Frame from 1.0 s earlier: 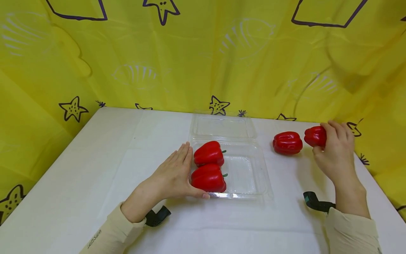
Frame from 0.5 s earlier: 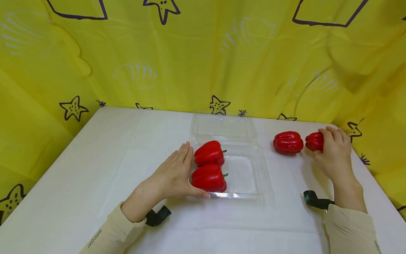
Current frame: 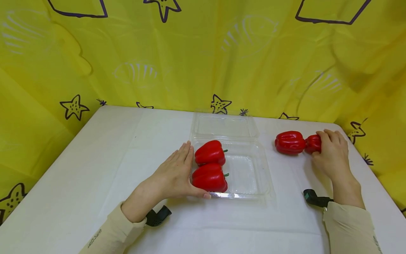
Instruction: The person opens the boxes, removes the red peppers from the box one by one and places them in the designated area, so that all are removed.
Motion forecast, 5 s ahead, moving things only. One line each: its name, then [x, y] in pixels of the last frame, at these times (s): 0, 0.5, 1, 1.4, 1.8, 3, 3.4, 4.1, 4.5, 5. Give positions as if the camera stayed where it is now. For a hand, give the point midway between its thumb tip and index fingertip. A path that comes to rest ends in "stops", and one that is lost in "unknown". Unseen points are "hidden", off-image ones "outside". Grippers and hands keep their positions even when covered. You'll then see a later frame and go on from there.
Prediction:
right hand: [321, 143] [319, 143] [315, 132] [297, 130] [277, 134] [234, 156] [223, 167] [215, 178] stops

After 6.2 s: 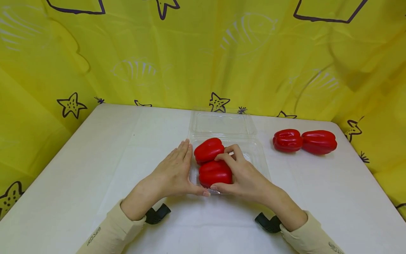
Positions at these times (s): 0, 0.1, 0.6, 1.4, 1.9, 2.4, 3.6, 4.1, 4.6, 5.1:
red bell pepper: [216, 174] [216, 174] [219, 174] [237, 173] [239, 170] [246, 161] [269, 151] [279, 152] [283, 155] [287, 158]
right hand: [215, 174] [216, 173] [218, 173] [233, 172] [235, 169] [243, 161] [267, 150] [277, 150] [280, 154] [283, 154]

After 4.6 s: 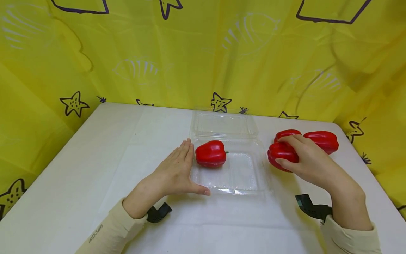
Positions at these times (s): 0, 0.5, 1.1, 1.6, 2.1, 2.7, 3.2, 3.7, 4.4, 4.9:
red bell pepper: [285, 155] [289, 158] [292, 162] [294, 163] stops
right hand: [281, 154] [285, 155] [288, 158] [290, 161] [292, 166] [290, 163] [281, 152] [256, 152] [228, 154] [217, 157]

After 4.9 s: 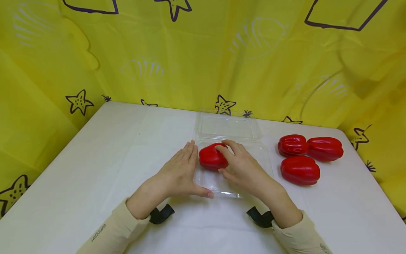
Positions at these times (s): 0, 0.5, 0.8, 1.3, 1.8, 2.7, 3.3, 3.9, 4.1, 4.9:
red bell pepper: [214, 156] [214, 156] [217, 157] [222, 157] [232, 154] [253, 151] [277, 147] [293, 148] [299, 148] [323, 151]
right hand: [221, 160] [216, 159] [218, 159] [223, 158] [232, 155] [256, 153] [280, 150] [295, 151] [301, 151] [325, 153]

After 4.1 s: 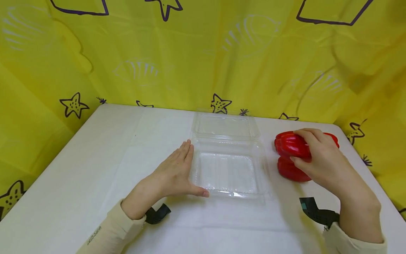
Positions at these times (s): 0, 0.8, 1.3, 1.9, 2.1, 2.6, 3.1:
red bell pepper: [294, 145] [319, 147] [329, 152] [331, 159] [332, 162] [333, 166] hidden
right hand: [297, 148] [321, 149] [333, 153] [332, 159] [334, 162] [333, 167] unknown

